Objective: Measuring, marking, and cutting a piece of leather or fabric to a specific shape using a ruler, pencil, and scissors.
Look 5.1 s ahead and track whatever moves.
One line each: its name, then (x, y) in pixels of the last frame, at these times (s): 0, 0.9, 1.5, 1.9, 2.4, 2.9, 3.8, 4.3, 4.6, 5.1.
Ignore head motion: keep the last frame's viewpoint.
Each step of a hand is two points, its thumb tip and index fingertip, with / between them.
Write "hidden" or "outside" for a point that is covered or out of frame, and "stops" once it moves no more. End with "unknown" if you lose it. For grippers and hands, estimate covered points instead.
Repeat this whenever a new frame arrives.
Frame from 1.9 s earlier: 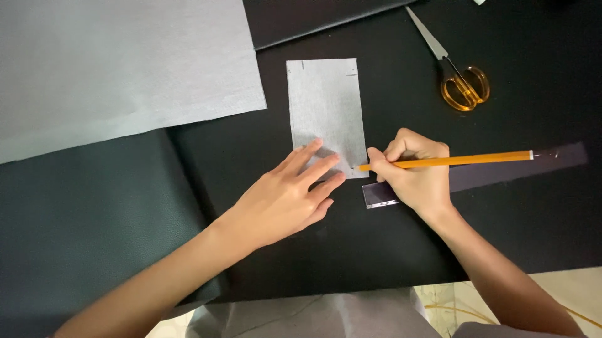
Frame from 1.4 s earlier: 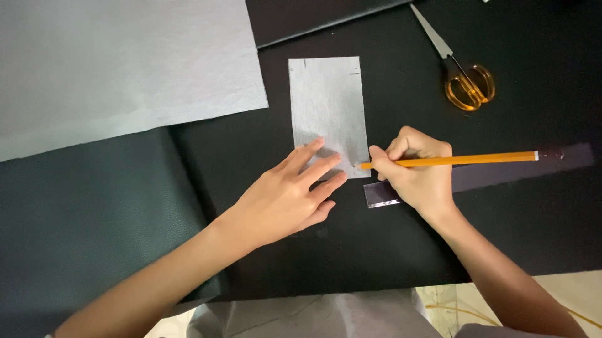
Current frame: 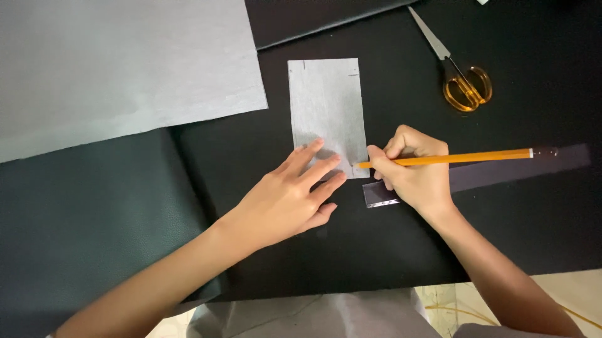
small grey-backed leather rectangle: (327, 118) (327, 118) (327, 118) (327, 118) (327, 118) (329, 121) (328, 126) (310, 124) (337, 39) (313, 19)
yellow pencil: (450, 159) (458, 161) (507, 174) (486, 80) (547, 75) (601, 42) stops
orange-handled scissors: (451, 64) (451, 64) (451, 64) (451, 64) (451, 64) (459, 64) (447, 44) (444, 64) outside outside
left hand: (334, 203)/(338, 178) (329, 198)/(333, 174) (323, 190)/(336, 173) (287, 137)/(297, 127) (319, 112)/(315, 55) (317, 122)/(299, 61) (367, 99)/(371, 16) (347, 109)/outside (284, 102)/(290, 65) (259, 46)/outside
right hand: (370, 147)/(390, 168) (373, 146)/(395, 167) (400, 136)/(416, 149) (460, 41)/(458, 17) (538, 75)/(514, 23) (463, 91)/(469, 65) (445, 114)/(426, 78) (372, 122)/(394, 76) (436, 0)/outside (388, 28)/outside

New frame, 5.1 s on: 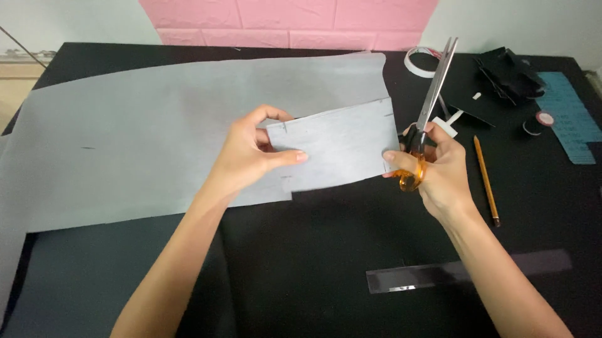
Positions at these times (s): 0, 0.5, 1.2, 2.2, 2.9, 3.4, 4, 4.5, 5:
small grey-backed leather rectangle: (335, 146) (342, 142) (322, 109) (355, 136) (356, 134) (354, 133) (359, 140) (356, 136) (356, 136)
orange-handled scissors: (420, 130) (426, 132) (401, 227) (410, 228) stops
left hand: (302, 160)/(293, 123) (317, 149)/(314, 161) (287, 135)/(253, 156) (318, 158)/(280, 188) (320, 157)/(294, 188) (325, 164)/(313, 182) (323, 171)/(317, 183) (323, 170)/(318, 178) (324, 169)/(318, 184)
right hand: (381, 154)/(403, 135) (384, 158)/(409, 133) (396, 265)/(373, 222) (395, 276)/(384, 234) (395, 272)/(385, 231) (395, 269)/(384, 231) (399, 273)/(387, 233) (393, 270)/(387, 233) (391, 264)/(387, 238)

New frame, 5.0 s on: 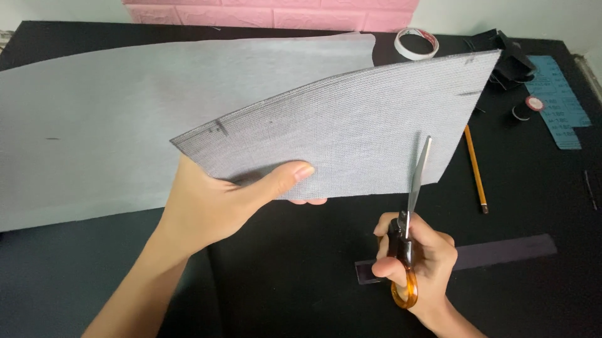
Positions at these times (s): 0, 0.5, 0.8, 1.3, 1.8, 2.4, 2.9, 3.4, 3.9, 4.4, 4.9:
small grey-backed leather rectangle: (343, 130) (347, 144) (349, 144) (348, 144) (349, 154) (346, 148) (296, 92) (305, 168) (296, 163) (293, 165) (292, 165)
orange-handled scissors: (405, 229) (410, 234) (410, 231) (408, 230) (409, 236) (409, 229) (398, 223) (429, 176) (419, 168) (413, 169) (413, 169)
left hand: (308, 168)/(301, 184) (315, 174)/(291, 192) (317, 177)/(297, 194) (318, 179)/(297, 190) (318, 184)/(303, 187) (320, 178)/(309, 167) (279, 137)/(265, 114) (281, 176)/(269, 157) (312, 192)/(305, 189) (315, 199)/(307, 189) (318, 190)/(310, 188)
right hand: (382, 268)/(378, 236) (400, 281)/(377, 235) (394, 276)/(378, 234) (393, 277)/(378, 233) (402, 287)/(374, 238) (399, 278)/(377, 234) (384, 274)/(368, 221) (429, 203)/(433, 170) (434, 192)/(439, 162) (416, 286)/(401, 244) (414, 285)/(408, 266)

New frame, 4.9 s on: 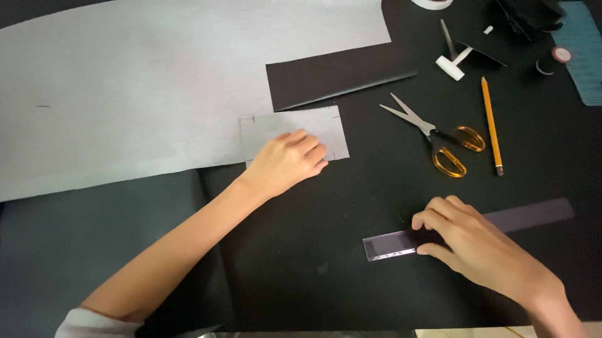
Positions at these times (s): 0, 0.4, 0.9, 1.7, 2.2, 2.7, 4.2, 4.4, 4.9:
small grey-backed leather rectangle: (293, 131) (294, 132) (293, 132) (290, 136) (290, 136) (290, 136) (306, 126) (306, 124) (311, 126)
translucent purple ruler: (470, 228) (473, 240) (440, 207) (383, 224) (377, 228) (379, 227) (389, 225) stops
left hand: (321, 157)/(313, 155) (317, 150)/(316, 159) (306, 146)/(316, 152) (324, 150)/(321, 155) (322, 151)/(317, 156) (324, 156)/(318, 159) (315, 132)/(319, 133) (320, 139)/(323, 140) (325, 139)/(325, 142)
right hand: (421, 252)/(416, 233) (417, 252)/(413, 243) (412, 177)/(409, 140) (361, 169)/(357, 139) (364, 190)/(357, 163) (364, 191)/(355, 158) (355, 150)/(350, 132) (342, 146)/(339, 142) (345, 140)/(341, 138)

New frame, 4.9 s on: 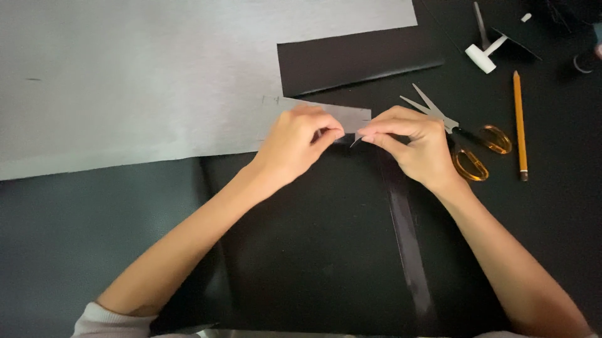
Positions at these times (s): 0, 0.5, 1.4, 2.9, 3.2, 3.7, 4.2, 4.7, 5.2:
small grey-backed leather rectangle: (325, 115) (315, 122) (318, 119) (319, 123) (319, 121) (320, 122) (318, 125) (317, 126) (316, 122)
translucent purple ruler: (404, 230) (404, 230) (404, 230) (430, 218) (437, 216) (444, 211) (441, 203) (426, 215) (396, 222)
left hand: (340, 131)/(339, 135) (343, 144)/(337, 153) (349, 155)/(354, 167) (342, 146)/(349, 146) (344, 143)/(348, 150) (347, 155)/(353, 144) (347, 152)/(351, 146) (346, 150)/(342, 159) (344, 147)/(342, 154)
right hand: (362, 134)/(359, 131) (355, 148)/(345, 132) (365, 145)/(362, 150) (414, 193)/(428, 157) (413, 190)/(434, 152) (412, 186)/(426, 169) (415, 182)/(429, 166) (413, 197)/(405, 188) (382, 186)/(379, 146)

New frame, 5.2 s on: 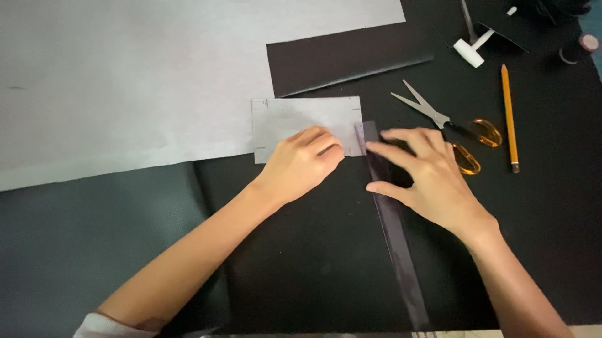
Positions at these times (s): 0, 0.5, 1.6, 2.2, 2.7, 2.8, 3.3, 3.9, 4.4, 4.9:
small grey-backed leather rectangle: (307, 125) (303, 113) (299, 118) (292, 117) (306, 132) (307, 135) (304, 161) stops
translucent purple ruler: (390, 225) (380, 211) (439, 224) (384, 253) (479, 217) (501, 209) (346, 94) stops
left hand: (336, 150)/(334, 156) (331, 137)/(332, 142) (328, 143)/(327, 145) (318, 125)/(334, 123) (332, 159)/(331, 163) (333, 164)/(332, 166) (337, 186)/(348, 180) (333, 208)/(343, 192) stops
right hand: (375, 188)/(371, 148) (360, 186)/(359, 142) (390, 198)/(399, 173) outside/(327, 284) unknown

